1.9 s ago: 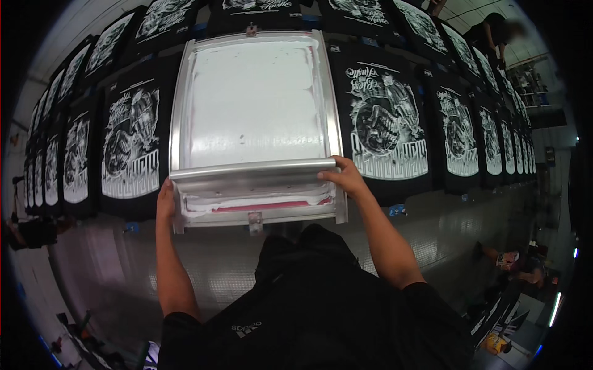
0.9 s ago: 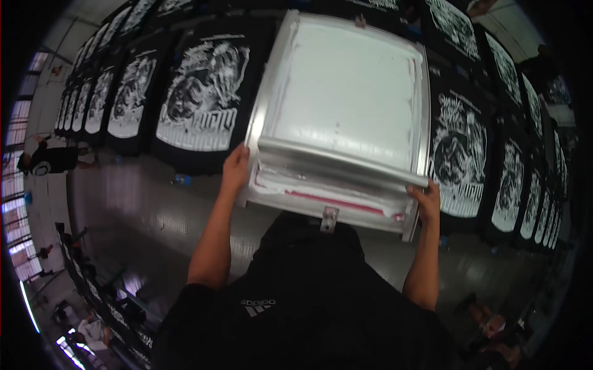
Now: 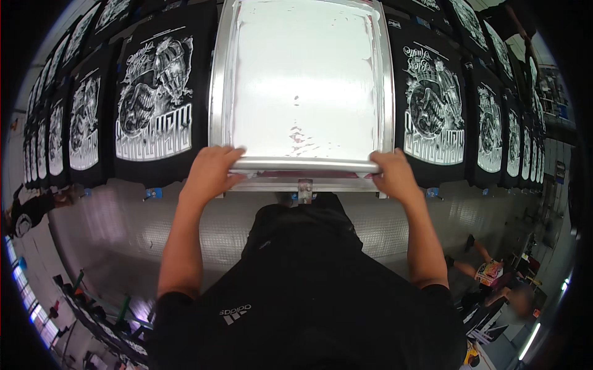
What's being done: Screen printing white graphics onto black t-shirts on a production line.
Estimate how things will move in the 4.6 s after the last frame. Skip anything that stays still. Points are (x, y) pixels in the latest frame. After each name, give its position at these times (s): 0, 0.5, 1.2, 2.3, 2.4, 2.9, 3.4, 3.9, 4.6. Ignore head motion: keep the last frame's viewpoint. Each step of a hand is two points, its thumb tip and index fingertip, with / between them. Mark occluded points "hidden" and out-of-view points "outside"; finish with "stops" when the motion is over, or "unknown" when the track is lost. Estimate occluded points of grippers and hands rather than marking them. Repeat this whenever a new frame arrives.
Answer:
metal-handled squeegee: (304, 166) (306, 21) (306, 179) (307, 3) (303, 27) (306, 184) (305, 37) (305, 109) (304, 106)
left hand: (240, 171)/(242, 151) (241, 25)/(242, 16) (234, 190)/(235, 177) (254, 12)/(248, 4) (244, 31)/(235, 21) (238, 196)/(242, 180) (243, 43)/(247, 31) (234, 114)/(231, 101) (236, 116)/(243, 100)
right hand: (375, 176)/(377, 165) (373, 35)/(367, 28) (378, 186)/(374, 171) (367, 19)/(359, 10) (376, 41)/(367, 31) (374, 195)/(366, 178) (368, 54)/(361, 40) (389, 121)/(376, 108) (371, 121)/(363, 103)

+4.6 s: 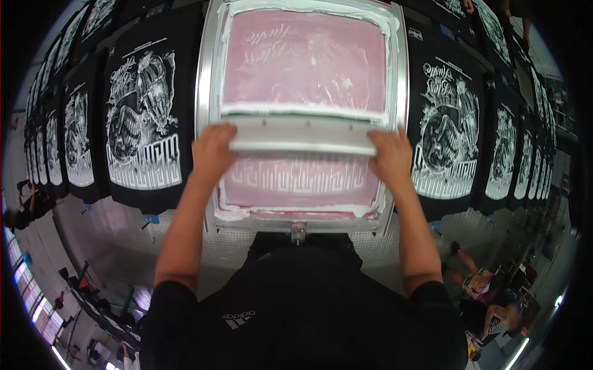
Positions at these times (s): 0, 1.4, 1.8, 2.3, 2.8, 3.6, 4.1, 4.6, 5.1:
aluminum screen printing frame: (302, 109) (308, 106) (306, 102) (302, 100) (326, 107) (424, 128) (421, 128) stops
metal-handled squeegee: (302, 138) (311, 13) (303, 213) (300, 190) (331, 176) (440, 183) (436, 178) (453, 207) (456, 67)
left hand: (227, 147)/(233, 130) (304, 240)/(298, 248) (305, 230)/(302, 236) (282, 241)/(272, 240) (214, 183)/(209, 173) (370, 188)/(357, 179) (369, 177)/(356, 167) (421, 209)/(422, 202) (416, 53)/(416, 42)
right hand: (377, 155)/(371, 134) (360, 24)/(342, 14) (343, 218)/(332, 209) (384, 211)/(386, 193) (411, 196)/(413, 183) (483, 195)/(483, 183) (478, 193)/(479, 182) (478, 214)/(477, 207) (485, 90)/(483, 82)

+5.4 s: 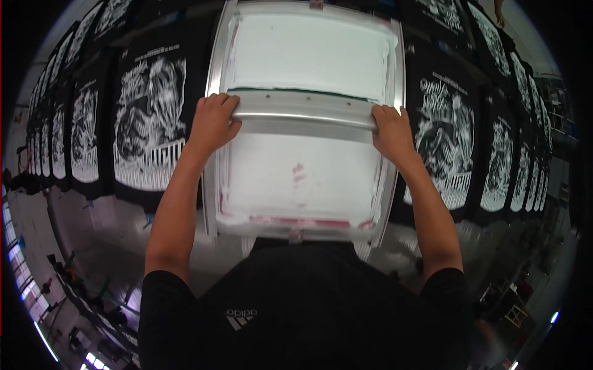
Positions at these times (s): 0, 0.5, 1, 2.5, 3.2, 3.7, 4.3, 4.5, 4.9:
metal-handled squeegee: (304, 110) (298, 229) (306, 113) (308, 83) (299, 227) (299, 168) (310, 4) (313, 1) (300, 1)
left hand: (233, 115)/(236, 100) (234, 234)/(234, 223) (233, 120)/(240, 105) (237, 87)/(242, 73) (230, 229)/(235, 217) (233, 175)/(236, 160) (242, 9)/outside (257, 142)/(254, 146) (297, 253)/(289, 258)
right hand: (380, 127)/(376, 113) (369, 240)/(364, 225) (376, 136)/(373, 117) (380, 106)/(372, 87) (372, 236)/(364, 220) (370, 188)/(365, 169) (386, 28)/(376, 19) (388, 22)/(377, 13) (344, 10)/(334, 1)

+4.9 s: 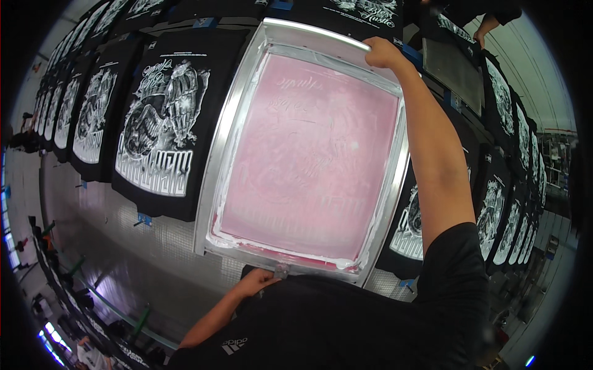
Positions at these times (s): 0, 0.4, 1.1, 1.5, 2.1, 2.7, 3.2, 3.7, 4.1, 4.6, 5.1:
aluminum screen printing frame: (308, 153) (308, 154) (304, 147) (307, 154) (404, 186) (421, 194) (416, 197) stops
metal-handled squeegee: (332, 41) (314, 138) (287, 257) (298, 225) (400, 249) (422, 242) (419, 240) (415, 253) (439, 247) (452, 142) (448, 233)
left hand: (279, 281)/(271, 285) (283, 274)/(281, 278) (280, 269)/(272, 273) (179, 205)/(184, 202) (311, 233)/(310, 221) (366, 242)/(356, 233) (359, 237)/(354, 227) (374, 248)/(367, 234) (416, 243)/(415, 235) (419, 130)/(424, 119) (417, 229)/(423, 217)
right hand: (370, 58)/(362, 47) (360, 156)/(344, 142) (332, 269)/(329, 259) (365, 252)/(371, 241) (445, 272)/(449, 264) (460, 257)/(463, 248) (456, 258)/(459, 249) (453, 267)/(455, 260) (460, 263)/(458, 254) (474, 163)/(474, 155) (473, 241)/(475, 234)

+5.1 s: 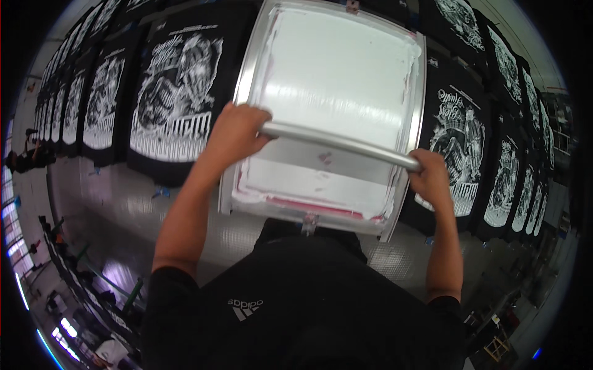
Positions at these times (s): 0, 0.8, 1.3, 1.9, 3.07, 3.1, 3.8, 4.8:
metal-handled squeegee: (337, 145) (336, 134) (313, 218) (338, 88) (317, 188) (319, 173) (335, 86) (337, 58)
left hand: (266, 136)/(268, 119) (261, 125)/(260, 112) (246, 213)/(250, 201) (271, 82)/(277, 69) (249, 188)/(255, 177) (250, 172)/(257, 161) (269, 78)/(259, 68) (275, 52)/(279, 39)
right hand: (413, 169)/(413, 157) (411, 163)/(406, 148) (379, 236)/(375, 221) (402, 118)/(396, 101) (378, 214)/(377, 196) (382, 199)/(380, 181) (412, 116)/(406, 101) (401, 88)/(394, 73)

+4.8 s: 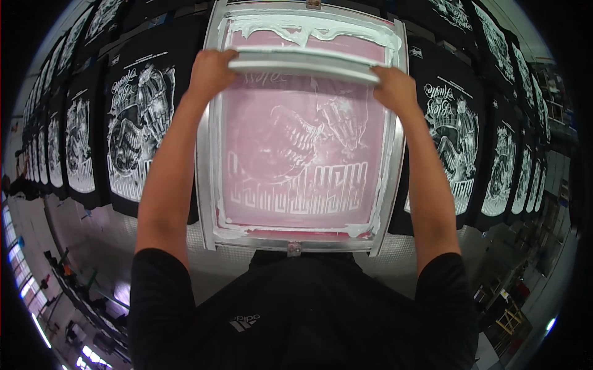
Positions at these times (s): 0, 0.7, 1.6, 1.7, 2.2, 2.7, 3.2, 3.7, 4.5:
aluminum screen printing frame: (301, 128) (301, 128) (307, 126) (309, 123) (298, 127) (336, 135) (432, 154) (426, 157) (431, 154)
metal-handled squeegee: (304, 64) (310, 5) (304, 218) (301, 243) (296, 220) (342, 209) (436, 211) (437, 198) (440, 234)
left hand: (233, 69)/(235, 54) (282, 263)/(275, 264) (302, 249)/(299, 255) (301, 250)/(298, 251) (244, 249)/(241, 256) (223, 207)/(221, 194) (374, 210)/(362, 198) (374, 199)/(365, 188) (419, 237)/(422, 224)
right hand: (382, 87)/(373, 70) (385, 27)/(376, 17) (343, 226)/(332, 215) (339, 253)/(330, 246) (374, 237)/(378, 223) (414, 225)/(418, 212) (475, 225)/(479, 218) (477, 211)/(478, 201) (472, 232)/(472, 225)

